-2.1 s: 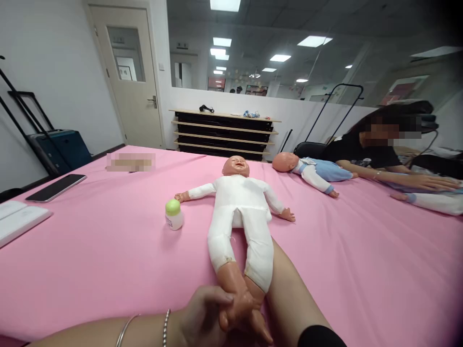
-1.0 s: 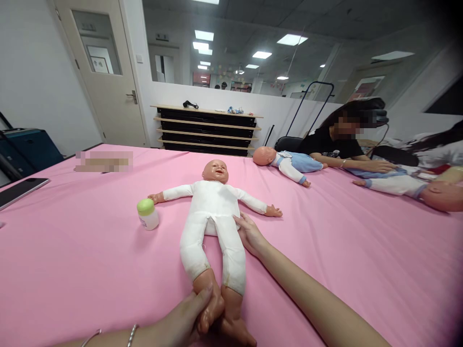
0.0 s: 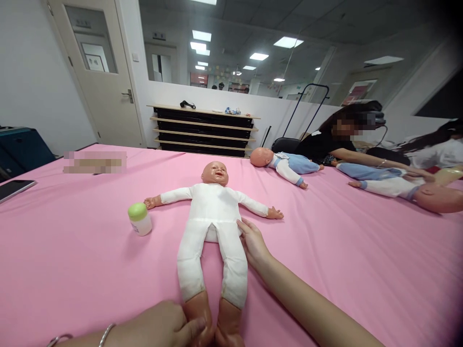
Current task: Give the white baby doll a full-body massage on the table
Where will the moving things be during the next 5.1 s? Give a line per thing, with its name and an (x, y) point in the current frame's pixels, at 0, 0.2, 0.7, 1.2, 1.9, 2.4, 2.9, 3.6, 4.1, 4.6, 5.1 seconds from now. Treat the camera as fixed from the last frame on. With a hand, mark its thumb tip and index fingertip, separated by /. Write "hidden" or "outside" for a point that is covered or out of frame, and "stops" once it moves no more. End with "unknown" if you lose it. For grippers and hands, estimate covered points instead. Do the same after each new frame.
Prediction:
left hand: (200, 323)/outside (209, 245)/(190, 267) (212, 162)/(207, 157) (209, 165)/(210, 161) stops
right hand: (235, 220)/(235, 219) (253, 201)/(255, 196) (224, 162)/(221, 161) (221, 166)/(216, 162) stops

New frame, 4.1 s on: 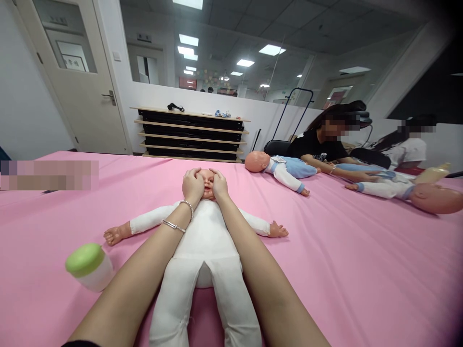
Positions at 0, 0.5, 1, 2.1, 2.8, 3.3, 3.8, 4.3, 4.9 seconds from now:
left hand: (197, 174)/(202, 169) (198, 174)/(202, 169) (199, 176)/(203, 169) (200, 175)/(203, 170) (204, 189)/(194, 172) (200, 188)/(195, 176) (201, 188)/(195, 176) (202, 189)/(194, 176) (206, 191)/(195, 176)
right hand: (214, 176)/(208, 170) (214, 175)/(208, 170) (212, 175)/(208, 170) (212, 175)/(208, 169) (206, 189)/(214, 173) (210, 189)/(214, 177) (210, 188)/(213, 177) (210, 189)/(214, 177) (206, 191)/(213, 177)

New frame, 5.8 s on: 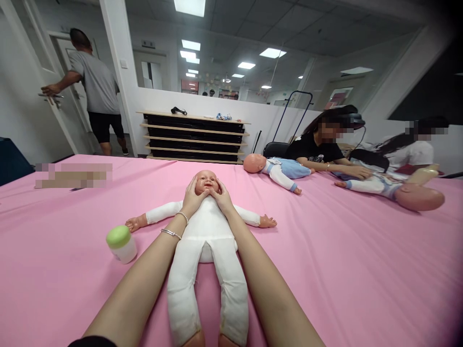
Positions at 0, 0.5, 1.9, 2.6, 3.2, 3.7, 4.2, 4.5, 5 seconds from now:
baby doll in white suit: (207, 230) (207, 231) (207, 232) (205, 238) (204, 237) (202, 239) (205, 251) stops
small bottle with green cap: (122, 244) (122, 244) (122, 244) (122, 244) (122, 244) (122, 244) (120, 246) (172, 253) (143, 253)
left hand: (208, 189)/(198, 176) (208, 189)/(198, 176) (197, 182)/(195, 175) (178, 233)/(179, 220) (174, 235)/(175, 220) (174, 236)/(174, 221) (127, 236)/(102, 217) (178, 259)/(182, 232) (153, 244)/(140, 221)
right hand: (209, 189)/(215, 178) (208, 190)/(214, 177) (221, 184)/(220, 178) (239, 234)/(235, 230) (233, 231)/(231, 228) (232, 232)/(232, 228) (230, 227)/(231, 220) (192, 234)/(182, 229) (193, 246)/(169, 251)

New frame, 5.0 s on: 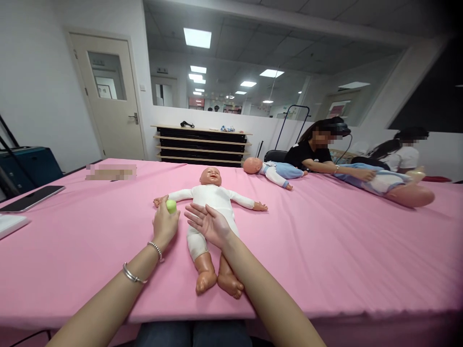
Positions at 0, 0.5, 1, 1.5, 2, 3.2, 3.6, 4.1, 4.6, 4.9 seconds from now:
left hand: (177, 209)/(168, 194) (209, 224)/(211, 205) (210, 230)/(218, 214) (207, 208)/(207, 196) (202, 207)/(204, 197) (203, 209)/(209, 202) (203, 209)/(206, 200) (202, 208)/(204, 199) (203, 207)/(204, 198) (198, 202)/(202, 197)
right hand: (205, 203)/(190, 204) (216, 198)/(196, 199) (222, 193)/(201, 194) (208, 210)/(203, 201) (224, 202)/(222, 195) (215, 209)/(212, 198) (213, 210)/(218, 197) (215, 207)/(222, 198) (215, 208)/(217, 198) (223, 202)/(218, 197)

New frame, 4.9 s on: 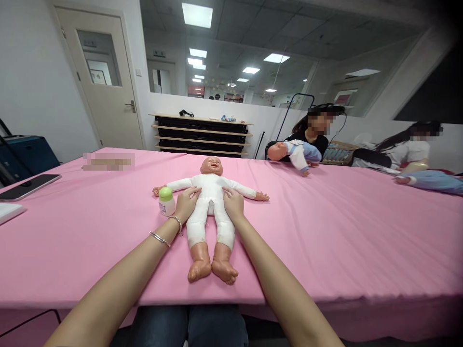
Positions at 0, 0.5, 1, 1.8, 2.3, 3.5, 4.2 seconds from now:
left hand: (199, 192)/(203, 187) (201, 182)/(202, 178) (195, 182)/(195, 178) (197, 180)/(198, 173) (192, 180)/(189, 172) (193, 182)/(195, 179) (190, 184)/(189, 179)
right hand: (225, 192)/(219, 187) (226, 184)/(226, 179) (231, 184)/(229, 181) (229, 183)/(226, 177) (229, 182)/(227, 176) (231, 183)/(227, 183) (235, 183)/(237, 180)

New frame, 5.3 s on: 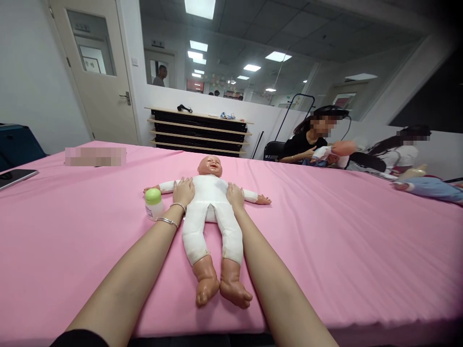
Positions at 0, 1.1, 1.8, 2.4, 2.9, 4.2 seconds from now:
left hand: (191, 183)/(193, 179) (194, 183)/(196, 178) (190, 184)/(188, 178) (188, 184)/(186, 179) (188, 184)/(188, 178) (202, 252)/(213, 241)
right hand: (230, 184)/(227, 184) (227, 184)/(222, 182) (232, 187)/(231, 186) (234, 188)/(236, 187) (232, 187)/(232, 186) (217, 256)/(205, 241)

